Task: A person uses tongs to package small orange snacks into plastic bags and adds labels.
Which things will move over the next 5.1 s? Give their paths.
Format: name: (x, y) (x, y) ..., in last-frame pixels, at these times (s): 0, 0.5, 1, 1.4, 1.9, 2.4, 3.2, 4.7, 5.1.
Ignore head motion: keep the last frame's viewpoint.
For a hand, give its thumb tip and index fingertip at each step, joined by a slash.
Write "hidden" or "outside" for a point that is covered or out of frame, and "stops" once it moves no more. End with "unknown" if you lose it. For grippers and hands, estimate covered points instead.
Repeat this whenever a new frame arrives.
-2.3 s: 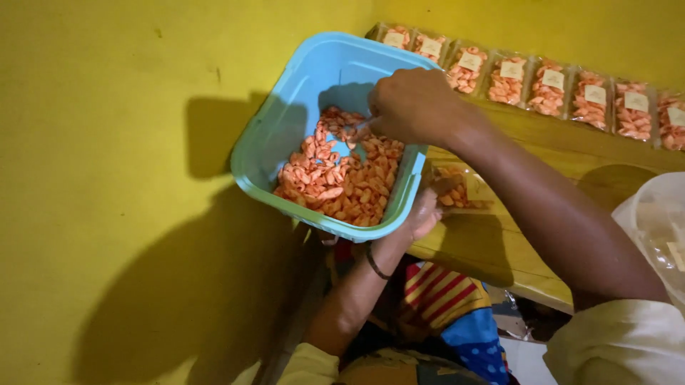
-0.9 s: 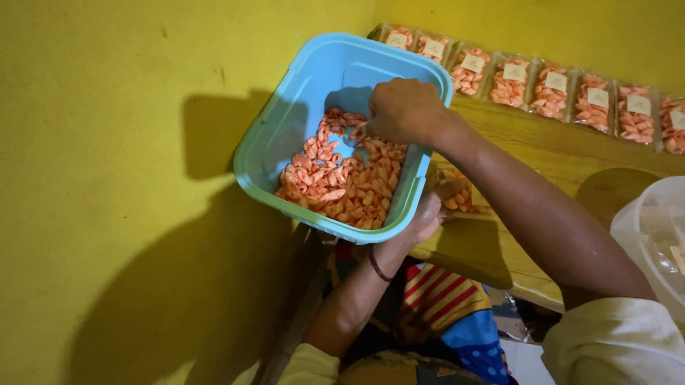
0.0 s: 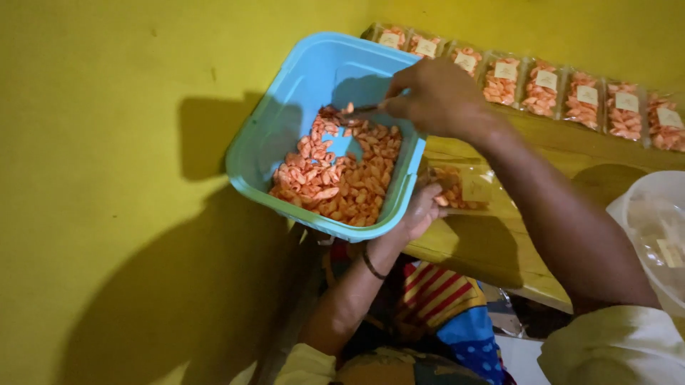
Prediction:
metal tongs: (369, 110) (587, 178) (577, 215) (574, 219) (571, 223) (544, 232) (550, 216) (556, 226) (606, 217)
clear labeled snack bag: (462, 187) (478, 187) (476, 186) (479, 189) (477, 194) (484, 206) (480, 200) (484, 204) (475, 190)
pinch of orange snacks: (348, 109) (547, 146) (543, 185) (542, 186) (537, 195) (505, 208) (496, 204) hidden hidden
left hand: (444, 187)/(453, 177) (448, 182)/(449, 173) (444, 181)/(447, 172) (448, 181)/(452, 171) (450, 183)/(454, 172) (459, 189)/(466, 178) (452, 182)/(462, 179) (458, 184)/(462, 184) (443, 179)/(457, 176)
right hand: (385, 111)/(393, 108) (616, 192)/(613, 193) (605, 233)/(597, 227) (601, 234)/(591, 229) (600, 240)/(592, 235) (571, 243)/(563, 242) (571, 233)/(572, 221) (573, 248)/(578, 225) (637, 243)/(638, 221)

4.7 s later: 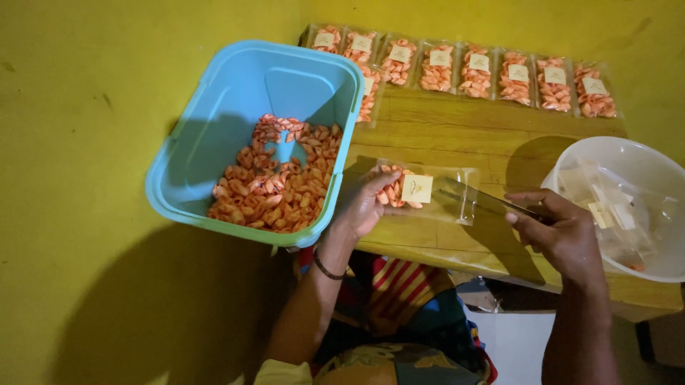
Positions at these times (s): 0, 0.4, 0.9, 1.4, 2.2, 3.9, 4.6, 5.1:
metal tongs: (492, 202) (537, 188) (317, 143) (274, 158) (251, 147) (266, 139) (529, 187) (503, 198)
clear labeled snack bag: (424, 190) (416, 178) (395, 185) (398, 183) (394, 183) (392, 182) (415, 175) (417, 178)
pinch of orange snacks: hidden hidden hidden hidden hidden (228, 144) (485, 157) (463, 172)
left hand: (396, 175)/(402, 174) (384, 171)/(399, 167) (380, 172)/(391, 164) (358, 189)/(359, 190) (377, 183)/(367, 194) (374, 189)/(367, 196) (382, 170)/(391, 167) (386, 172)/(390, 166)
right hand: (510, 221)/(512, 199) (564, 208)/(565, 187) (334, 157)/(325, 127) (284, 163)/(285, 148) (268, 150)/(275, 147) (283, 143)/(284, 135) (552, 213)/(545, 203) (525, 218)/(515, 216)

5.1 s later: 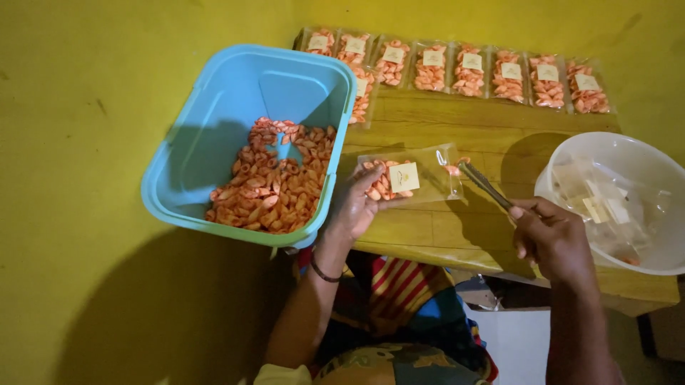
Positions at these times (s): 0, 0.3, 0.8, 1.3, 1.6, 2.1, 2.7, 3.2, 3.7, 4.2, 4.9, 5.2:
metal tongs: (495, 194) (494, 195) (475, 196) (476, 195) (490, 192) (492, 189) (472, 195) (500, 197) (512, 180) (385, 149) (257, 154) (252, 150)
clear labeled snack bag: (409, 175) (408, 176) (413, 184) (414, 187) (412, 181) (413, 179) (416, 185) (414, 185) (404, 170) (392, 181) (401, 184) (395, 189)
pinch of orange snacks: (455, 169) (453, 170) (430, 183) hidden hidden hidden hidden hidden hidden hidden hidden hidden
left hand: (379, 170)/(383, 165) (377, 169)/(387, 166) (383, 173)/(388, 172) (385, 175)/(389, 174) (382, 173)/(390, 170) (383, 173)/(394, 170) (388, 173)/(394, 171) (385, 172)/(394, 170) (372, 169)/(382, 163) (373, 171)/(380, 173) (357, 193)/(359, 192) (346, 197)/(353, 200)
right hand: (517, 212)/(507, 211) (513, 219)/(508, 209) (495, 215)/(490, 199) (495, 213)/(494, 202) (505, 211)/(504, 196) (507, 210)/(508, 196) (485, 213)/(486, 201) (520, 215)/(520, 199) (532, 205)/(533, 185) (401, 176)/(402, 133) (263, 150)/(286, 148) (255, 151)/(280, 148)

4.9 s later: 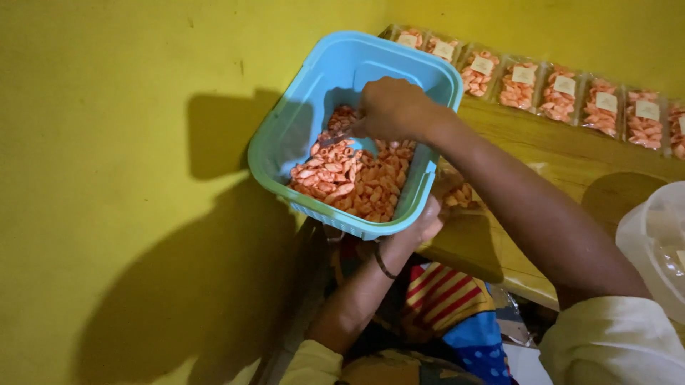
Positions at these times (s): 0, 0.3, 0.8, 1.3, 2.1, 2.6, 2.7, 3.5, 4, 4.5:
metal tongs: (344, 135) (340, 130) (340, 146) (387, 121) (621, 248) (608, 253) (616, 246) (605, 255) (599, 246) (671, 336)
clear labeled snack bag: (462, 192) (463, 196) (460, 194) (477, 189) (493, 193) (498, 201) (498, 199) (502, 206) (503, 204) (493, 184)
pinch of orange snacks: hidden hidden hidden (341, 115) (571, 198) (552, 211) (564, 208) (547, 219) (530, 211) hidden
left hand: (415, 193)/(416, 192) (410, 195)/(415, 199) (400, 200)/(396, 205) (443, 172)/(446, 183) (463, 180)/(476, 177) (474, 184)/(477, 183) (472, 182)/(477, 182) (482, 184)/(486, 186) (480, 186)/(483, 183) (459, 176)/(473, 170)
right hand: (351, 133)/(372, 134) (343, 132)/(366, 133) (346, 150)/(362, 148) (409, 136)/(411, 130) (654, 272)/(661, 250) (641, 281)/(648, 260) (648, 279)/(657, 263) (642, 290)/(647, 265) (622, 280)/(625, 255) outside

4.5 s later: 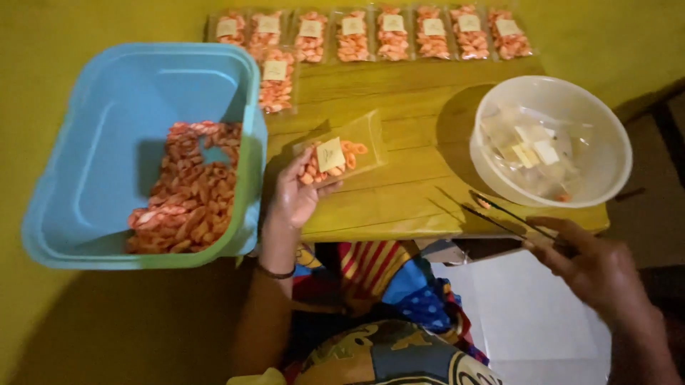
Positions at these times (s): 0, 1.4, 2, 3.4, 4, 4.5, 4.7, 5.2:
metal tongs: (514, 222) (446, 186) (437, 186) (419, 183) (437, 174) (416, 180) (420, 180) (432, 178)
clear labeled snack bag: (337, 152) (339, 167) (340, 170) (341, 174) (339, 170) (343, 177) stops
single orange snack piece: (482, 202) (398, 160) (387, 161) hidden hidden hidden hidden hidden
left hand: (303, 157)/(315, 145) (310, 163)/(313, 157) (309, 164)/(313, 157) (311, 165)/(318, 155) (306, 166)/(313, 148) (314, 170)/(319, 152) stops
right hand: (535, 250)/(541, 225) (464, 210)/(467, 186) (455, 208)/(458, 186) (434, 204)/(432, 173) (467, 178)/(466, 171) (447, 188)/(448, 178) (448, 187)/(449, 180) (467, 186)/(470, 181)

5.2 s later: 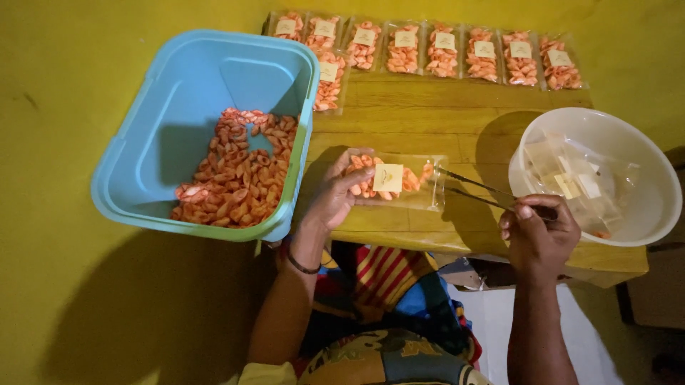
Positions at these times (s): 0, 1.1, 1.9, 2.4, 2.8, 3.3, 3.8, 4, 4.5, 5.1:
left hand: (369, 172)/(371, 153) (373, 176)/(377, 156) (376, 179)/(381, 158) stops
right hand: (524, 207)/(529, 203) (521, 202)/(522, 202) (532, 191)/(531, 191) (515, 196)/(518, 197) (528, 191)/(528, 197) (530, 193)/(529, 200) (534, 193)/(534, 200) (529, 194)/(527, 201) (532, 195)/(530, 204) (540, 196)/(541, 205)

